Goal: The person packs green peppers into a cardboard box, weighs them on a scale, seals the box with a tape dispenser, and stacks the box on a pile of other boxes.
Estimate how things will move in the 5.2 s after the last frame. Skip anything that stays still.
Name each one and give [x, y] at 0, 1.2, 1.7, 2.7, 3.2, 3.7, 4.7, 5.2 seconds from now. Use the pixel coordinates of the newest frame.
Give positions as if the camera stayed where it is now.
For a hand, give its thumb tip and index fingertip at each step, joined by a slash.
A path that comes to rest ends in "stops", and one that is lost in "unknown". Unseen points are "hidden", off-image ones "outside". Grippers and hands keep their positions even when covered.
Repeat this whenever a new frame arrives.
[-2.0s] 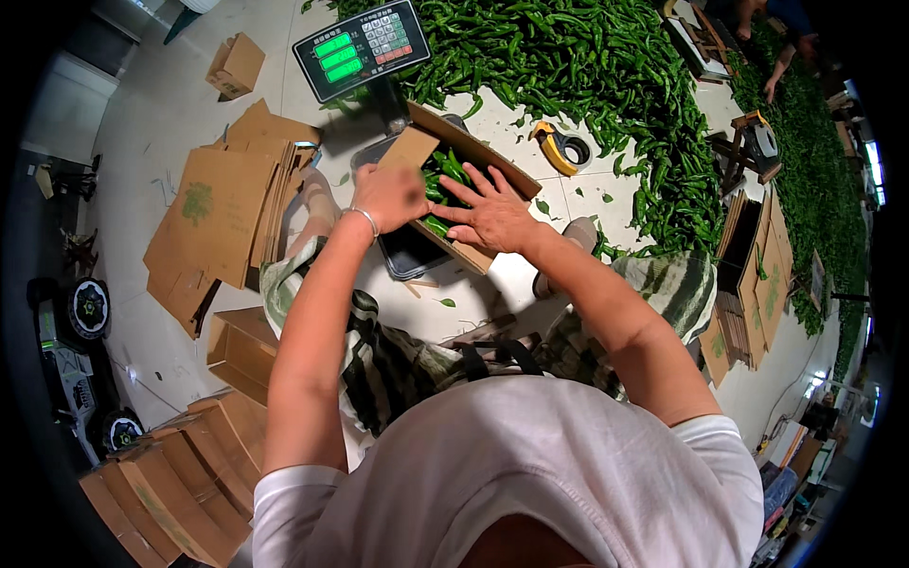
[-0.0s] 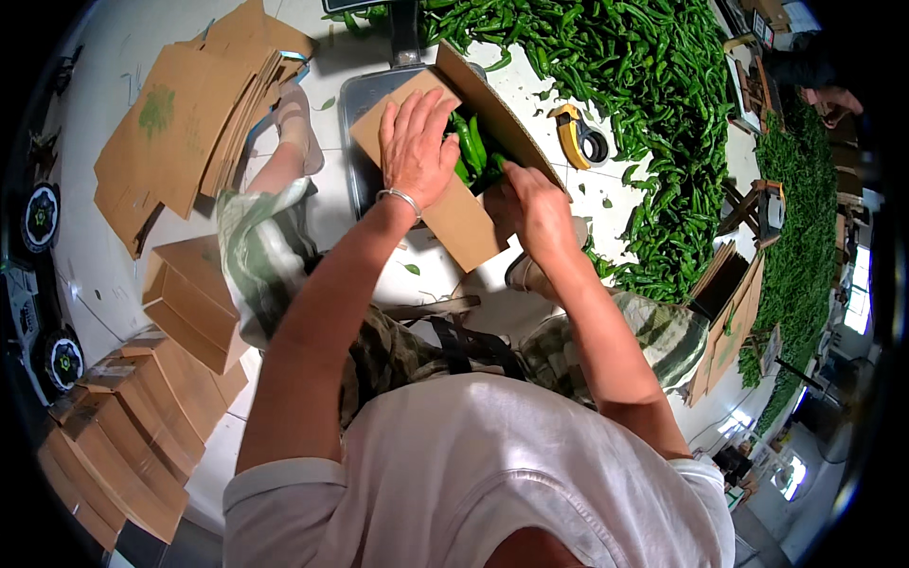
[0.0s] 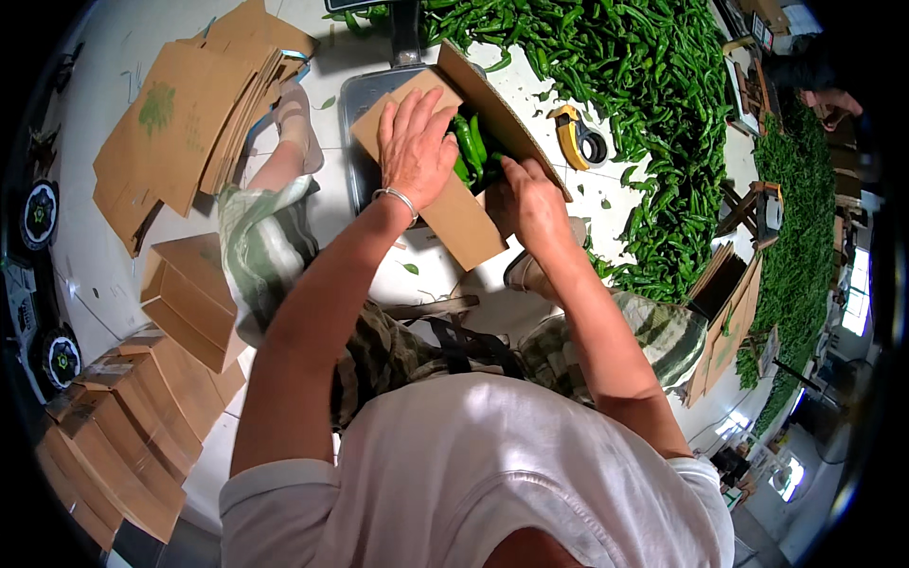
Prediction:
cardboard box of green peppers: [459, 159] [461, 163] [466, 158] [462, 158] [441, 157] [450, 162] [440, 160] [448, 158]
green pepper: hidden [440, 118] [431, 113] [478, 137] hidden hidden hidden hidden
left hand: [451, 135]/[449, 102] [380, 138]/[400, 121] [366, 105]/[375, 82] [464, 124]/[457, 81] [423, 90]/[385, 60] [419, 121]/[408, 92] [407, 119]/[387, 91] [414, 115]/[394, 88]
right hand: [514, 186]/[508, 167] [470, 127]/[466, 112] [466, 148]/[466, 132] [497, 200]/[485, 169] [467, 212]/[485, 159] [489, 195]/[485, 173] [463, 145]/[489, 60] [532, 153]/[549, 125]

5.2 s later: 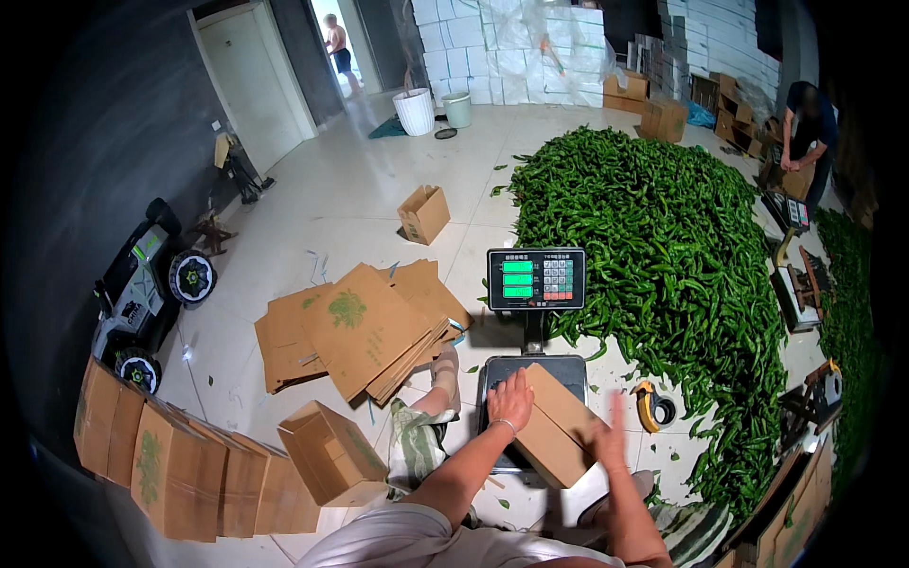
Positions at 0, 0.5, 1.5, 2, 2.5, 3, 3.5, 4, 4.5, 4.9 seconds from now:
yellow tape dispenser: [653, 408] [653, 408] [652, 409] [666, 361] [647, 396] [572, 396] [572, 414] [563, 416] [550, 422] [548, 422]
left hand: [529, 392]/[518, 371] [527, 399]/[517, 377] [519, 392]/[516, 371] [518, 392]/[516, 368] [530, 390]/[525, 367] [535, 395]/[529, 371] [528, 375]/[534, 377] [539, 389]/[546, 392] [529, 391]/[529, 396] [531, 397]/[532, 404]
right hand: [602, 420]/[617, 398] [571, 442]/[593, 415] [646, 418]/[656, 402] [685, 366]/[683, 355] [653, 404]/[663, 371] [562, 428]/[587, 385] [563, 443]/[588, 403] [555, 445]/[579, 401] [550, 451]/[573, 406] [549, 451]/[568, 407]

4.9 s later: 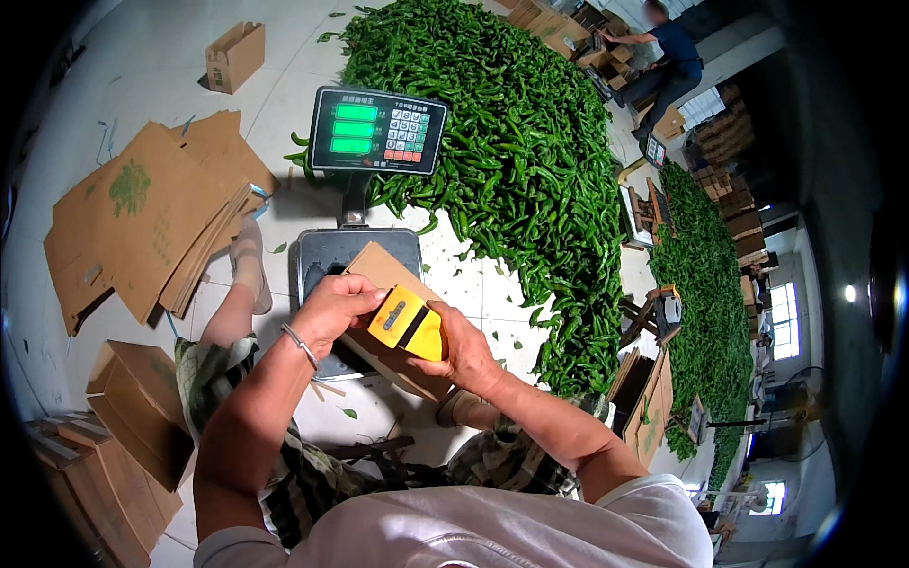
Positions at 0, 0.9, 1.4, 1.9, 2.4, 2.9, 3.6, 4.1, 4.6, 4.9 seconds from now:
cardboard box of green peppers: [391, 319] [391, 319] [391, 319] [391, 319] [389, 318] [431, 311] [460, 322] [450, 325] [461, 333] [463, 322]
yellow tape dispenser: [408, 325] [416, 323] [400, 306] [419, 329] [418, 327] [416, 323] [430, 328] [496, 395] [474, 393] [470, 388]
left hand: [381, 293]/[383, 302] [381, 292]/[390, 297] [368, 278]/[375, 280] [282, 229]/[277, 232] [334, 289]/[331, 293] [384, 256]/[360, 241] [379, 248]/[355, 232] [382, 254]/[348, 256] [409, 286]/[413, 262] [422, 292]/[421, 276]
right hand: [413, 362]/[430, 304] [417, 361]/[435, 298] [411, 357]/[410, 291] [430, 375]/[423, 317] [429, 373]/[422, 316] [423, 368]/[421, 313] [438, 371]/[435, 317] [506, 430]/[502, 384] [481, 424]/[478, 385] [474, 419]/[472, 380]

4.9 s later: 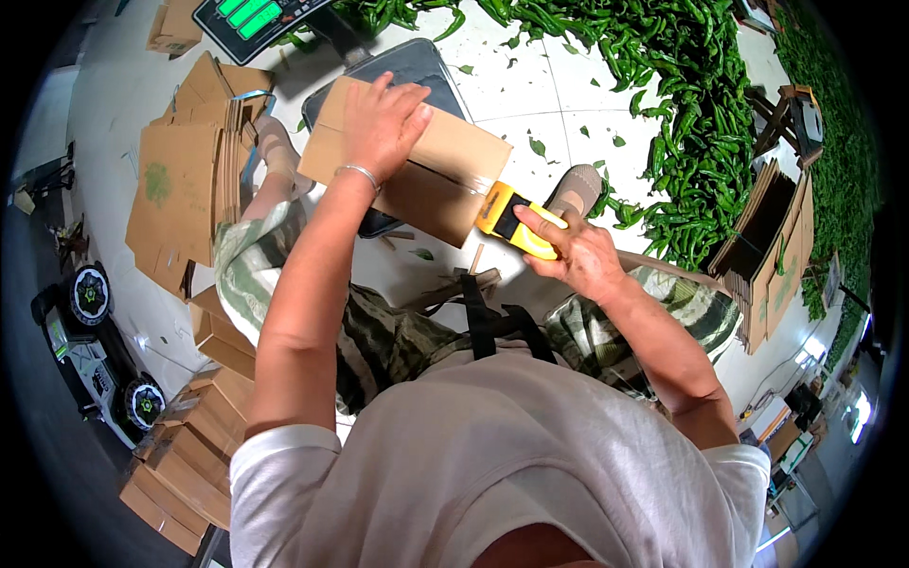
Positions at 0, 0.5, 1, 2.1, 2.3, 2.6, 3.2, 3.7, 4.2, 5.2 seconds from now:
cardboard box of green peppers: [405, 159] [385, 123] [389, 130] [373, 163] [390, 178] [382, 163] [398, 156] stops
yellow tape dispenser: [518, 222] [490, 212] [523, 226] [445, 227] [543, 155] [547, 255] [521, 273] [491, 288] [474, 267] [511, 232]
left hand: [422, 111]/[422, 90] [418, 123]/[417, 97] [415, 113]/[413, 102] [312, 155]/[289, 159] [350, 200]/[350, 197] [339, 213]/[369, 189] [459, 219]/[487, 228] [455, 243]/[467, 235] [454, 212]/[457, 211] [297, 87]/[294, 88]
right hand: [529, 262]/[518, 211] [509, 251]/[492, 201] [534, 261]/[523, 217] [449, 259]/[481, 213] [523, 184]/[573, 151] [554, 258]/[581, 214] [520, 312]/[552, 259] [500, 324]/[522, 272] [489, 311]/[506, 249] [525, 274]/[519, 215]

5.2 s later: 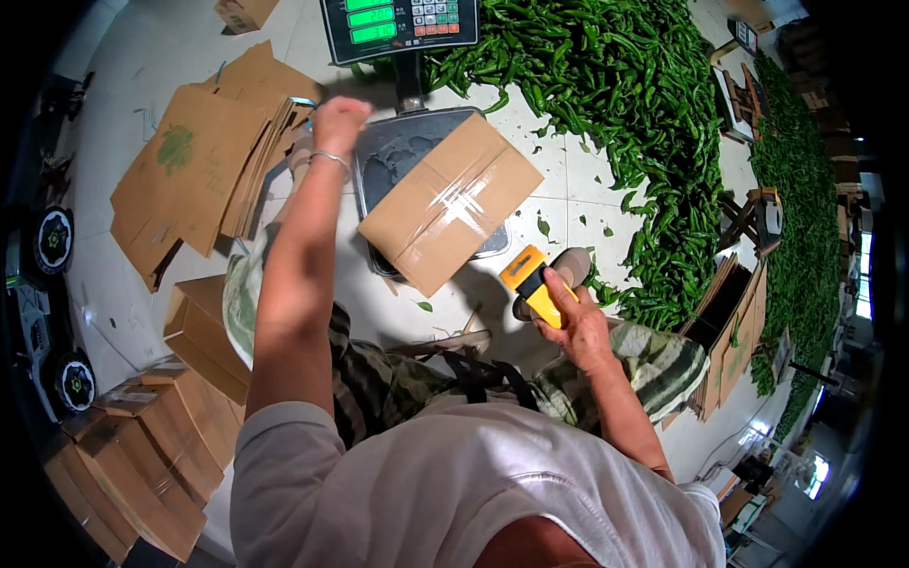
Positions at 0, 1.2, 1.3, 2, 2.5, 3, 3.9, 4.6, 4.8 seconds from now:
cardboard box of green peppers: [450, 203] [454, 198] [442, 192] [447, 194] [480, 257] [443, 195] [418, 168] [425, 172] [428, 175]
yellow tape dispenser: [537, 287] [489, 232] [467, 208] [511, 271] [525, 323] [447, 183] [486, 289] [467, 261] [489, 324]
left hand: [369, 109]/[364, 109] [468, 146]/[457, 130] [490, 146]/[457, 125] [440, 125]/[417, 148] [484, 187]/[458, 210] [408, 150]/[383, 117] [411, 226]/[383, 157] [389, 175]/[361, 142] [361, 161]/[357, 158]
right hand: [540, 325]/[549, 273] [494, 277]/[509, 215] [477, 251]/[488, 188] [513, 310]/[518, 256] [527, 354]/[539, 308] [451, 223]/[461, 165] [484, 322]/[498, 274] [458, 273]/[474, 249] [479, 309]/[489, 285]

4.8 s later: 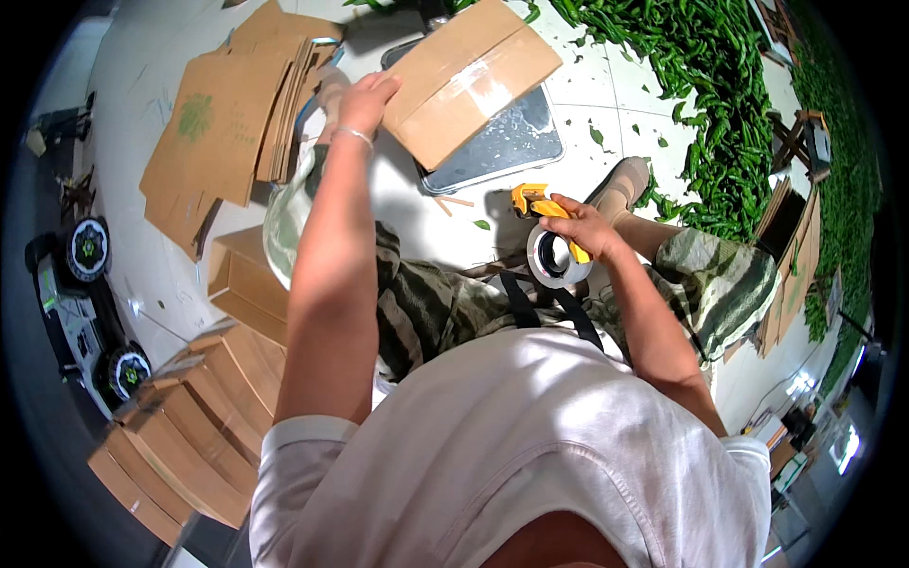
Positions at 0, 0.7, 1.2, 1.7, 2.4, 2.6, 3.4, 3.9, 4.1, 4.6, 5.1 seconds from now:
cardboard box of green peppers: [469, 82] [487, 101] [475, 99] [472, 149] [475, 112] [492, 118] [500, 132] [500, 132] [500, 132] [500, 132] [518, 143]
yellow tape dispenser: [551, 234] [578, 191] [524, 197] [545, 115] [536, 202] [603, 218] [579, 271] [588, 252] [636, 238] [622, 206] [608, 206]
left hand: [395, 76]/[391, 76] [430, 154]/[434, 151] [431, 154]/[442, 165] [416, 135]/[411, 125] [424, 103]/[411, 65] [435, 96]/[416, 64] [538, 229]/[554, 220] [544, 177]/[547, 173] [394, 62]/[395, 56] [384, 49]/[383, 52] [458, 104]/[452, 104]
right hand: [540, 217]/[548, 195] [610, 183]/[584, 179] [565, 179]/[551, 174] [572, 98]/[551, 103] [550, 194]/[540, 177] [614, 225]/[618, 181] [590, 312]/[613, 254] [600, 297]/[629, 231] [634, 286]/[671, 219] [631, 255]/[653, 189] [617, 250]/[632, 192]

